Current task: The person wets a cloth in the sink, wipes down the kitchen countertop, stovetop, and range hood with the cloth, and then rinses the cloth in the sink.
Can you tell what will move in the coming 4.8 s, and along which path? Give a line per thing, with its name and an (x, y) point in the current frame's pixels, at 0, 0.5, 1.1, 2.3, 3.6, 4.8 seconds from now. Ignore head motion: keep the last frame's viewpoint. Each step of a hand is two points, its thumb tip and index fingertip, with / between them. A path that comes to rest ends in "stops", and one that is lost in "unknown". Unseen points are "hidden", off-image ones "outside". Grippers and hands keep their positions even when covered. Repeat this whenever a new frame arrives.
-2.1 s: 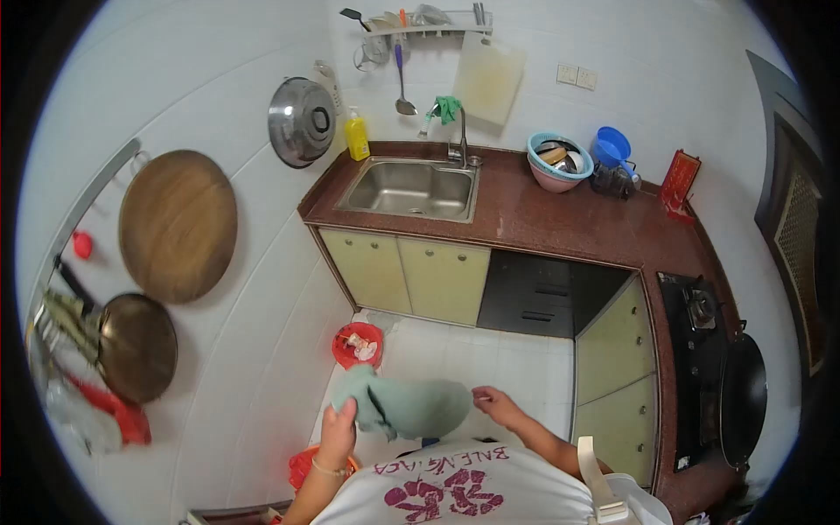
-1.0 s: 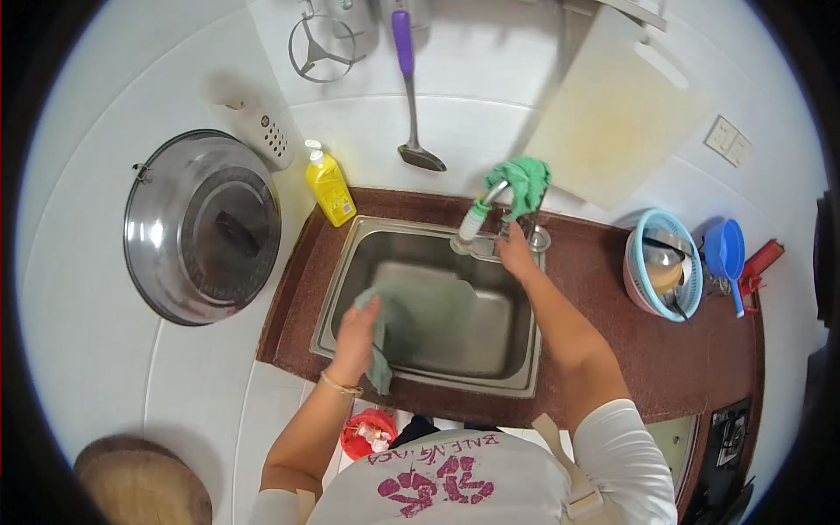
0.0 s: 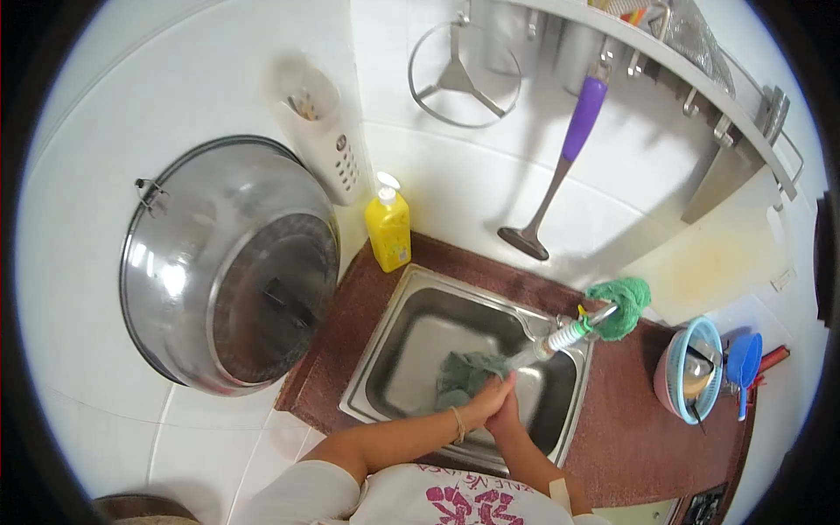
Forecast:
gray-green cleaning cloth: (469, 375) (477, 368) (482, 377) (486, 390) (481, 405) (467, 412)
left hand: (509, 373)/(498, 373) (491, 378)/(488, 383) (490, 359)/(500, 365) (485, 360)/(494, 367) (379, 169)/(403, 177) (485, 390)/(487, 378)
right hand: (502, 381)/(484, 376) (511, 369)/(502, 362) (506, 370)/(501, 362) (507, 371)/(494, 367) (515, 384)/(494, 381) (500, 380)/(475, 377)

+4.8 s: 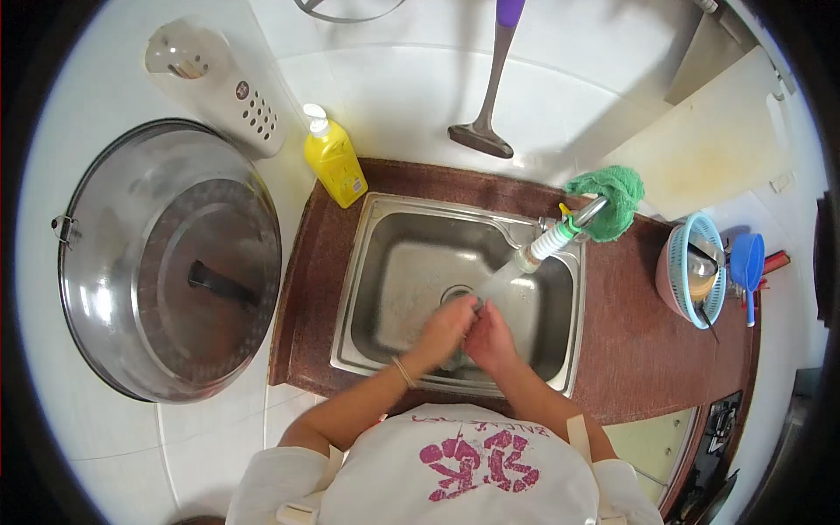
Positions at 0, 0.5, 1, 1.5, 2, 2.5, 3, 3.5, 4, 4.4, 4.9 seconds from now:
gray-green cleaning cloth: (459, 344) (435, 350) (469, 309) (461, 319) (466, 314) (469, 320) (479, 310) (481, 312) (477, 308) (488, 310) (477, 309)
chrome faucet lever: hidden hidden hidden hidden (570, 235) (570, 235) (570, 235) (556, 233) (544, 232) (535, 230) (556, 239)
left hand: (472, 317)/(473, 302) (442, 300)/(459, 305) (462, 286)/(472, 291) (470, 278)/(481, 284) (486, 270)/(486, 264) (466, 273)/(477, 278) (474, 275)/(489, 281) (478, 280)/(495, 291) (466, 276)/(478, 280) (476, 282)/(490, 288) (465, 284)/(483, 287)
right hand: (488, 302)/(461, 302) (426, 331)/(420, 334) (485, 286)/(487, 291) (471, 287)/(461, 291) (481, 282)/(485, 282) (475, 283)/(474, 282) (485, 287)/(488, 281) (490, 289)/(500, 284) (483, 271)/(481, 275) (522, 244)/(521, 226) (532, 243)/(540, 221)

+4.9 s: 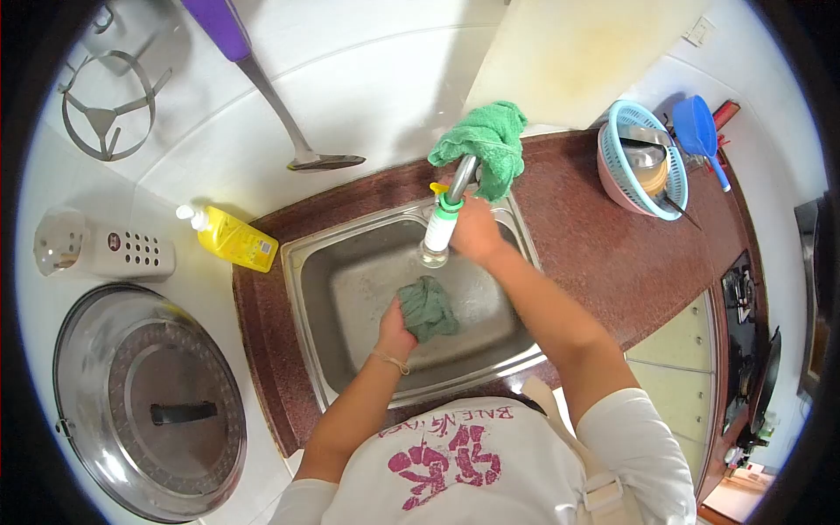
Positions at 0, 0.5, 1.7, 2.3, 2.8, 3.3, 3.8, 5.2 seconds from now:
gray-green cleaning cloth: (427, 308) (433, 319) (493, 338) (625, 299) (606, 248) (590, 276) (556, 179) (648, 278)
chrome faucet lever: (467, 207) (460, 189) stops
left hand: (403, 290)/(422, 284) (406, 294)/(432, 290) (491, 356)/(475, 313) (616, 259)/(608, 243) (579, 346)/(584, 325) (553, 340)/(555, 323) (526, 357)/(524, 343) (604, 310)/(598, 281)
right hand: (444, 224)/(443, 197) (434, 307)/(434, 282) (517, 321)/(508, 300) (666, 280)/(667, 271) (593, 251)/(595, 231) (585, 303)/(584, 280) (544, 186)/(546, 167) (644, 310)/(644, 286)

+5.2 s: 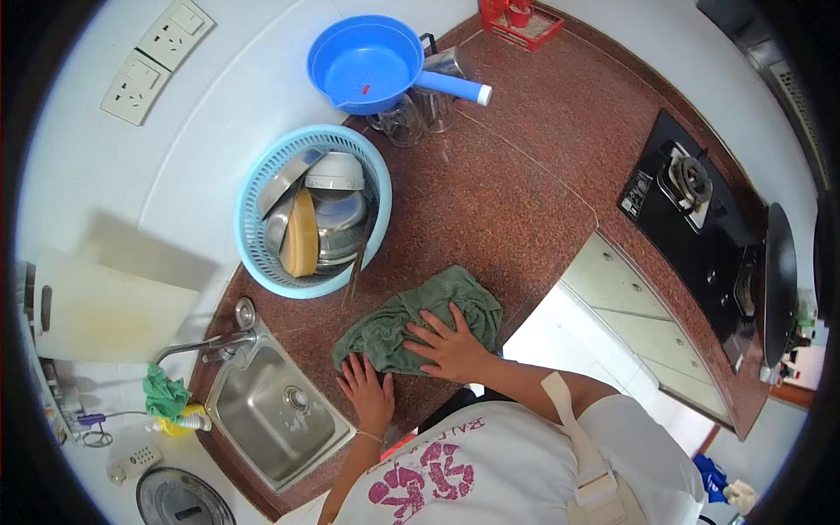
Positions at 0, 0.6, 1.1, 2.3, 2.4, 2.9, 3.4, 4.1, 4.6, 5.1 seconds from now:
gray-green cleaning cloth: (420, 324) (517, 202) (543, 111) (559, 81) (588, 78) (598, 59) (558, 117) (632, 88) (576, 164) (553, 138)
left hand: (390, 377)/(364, 355) (424, 335)/(389, 311) (432, 241)/(406, 226) stops
right hand: (423, 371)/(408, 344) (473, 241)/(481, 205) (537, 128)/(535, 110) (557, 97)/(552, 87) (582, 86)/(581, 76) (580, 57)/(584, 50) (552, 134)/(545, 124) (623, 96)/(624, 87) (552, 198)/(554, 178) (525, 142)/(538, 126)

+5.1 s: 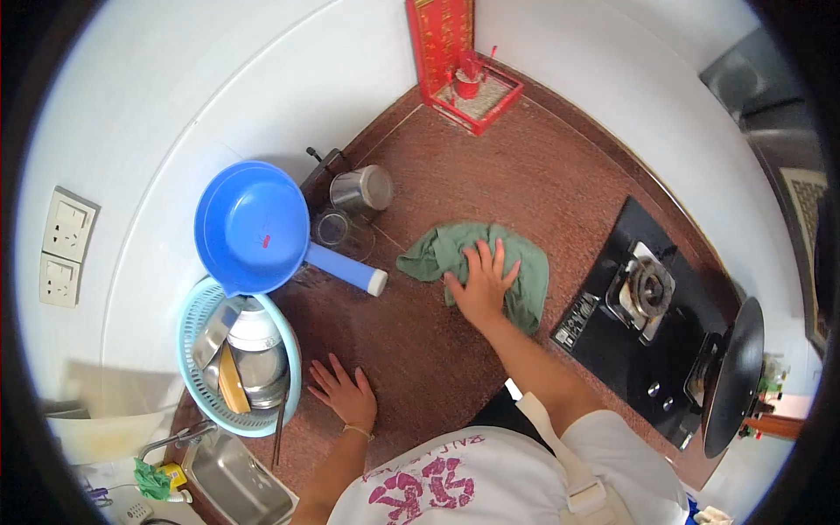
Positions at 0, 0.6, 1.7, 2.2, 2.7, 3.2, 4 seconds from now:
gray-green cleaning cloth: (483, 269) (417, 154) (540, 270) (607, 342) (627, 378) (627, 370) (554, 340)
right hand: (450, 276)/(467, 254) (382, 168)/(381, 149) (521, 297)/(527, 282) (616, 350)/(622, 332) (608, 400)/(615, 390) (605, 400)/(613, 383) (531, 370)/(525, 353)

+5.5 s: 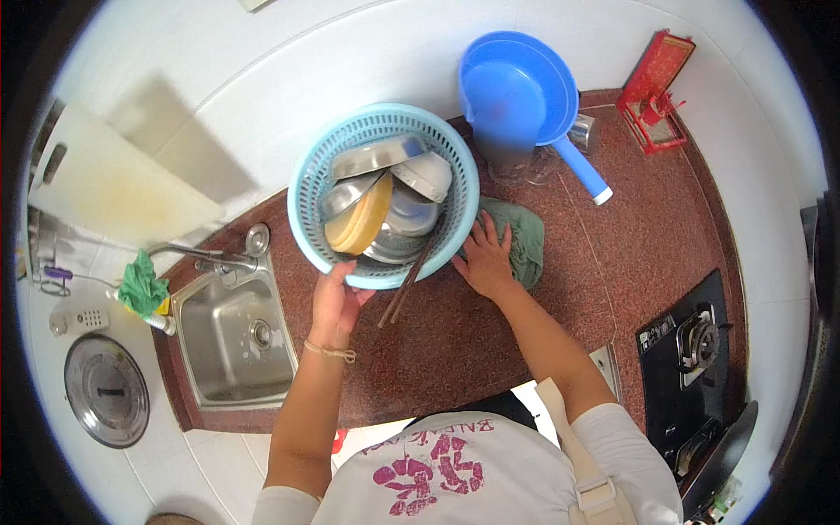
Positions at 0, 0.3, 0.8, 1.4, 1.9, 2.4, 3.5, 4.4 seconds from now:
gray-green cleaning cloth: (512, 240) (503, 213) (456, 183) (370, 206) (433, 257) (449, 174) (477, 271) (512, 335)
light blue basket of dishes with pink basin: (383, 197) (373, 201) (325, 266) (309, 326) (311, 312) (331, 249) (332, 230) (332, 230)
left hand: (351, 261)/(355, 251) (330, 271)/(331, 253) (290, 345)/(289, 323) (296, 406)/(292, 382) (293, 385)/(296, 363) (307, 328)/(312, 306) (161, 504)/(123, 467) (399, 427)/(393, 395)
right hand: (456, 253)/(461, 225) (451, 234)/(449, 204) (417, 182)/(428, 163) (341, 243)/(333, 224) (425, 322)/(407, 302) (421, 209)/(422, 182) (463, 312)/(461, 279) (493, 374)/(496, 346)

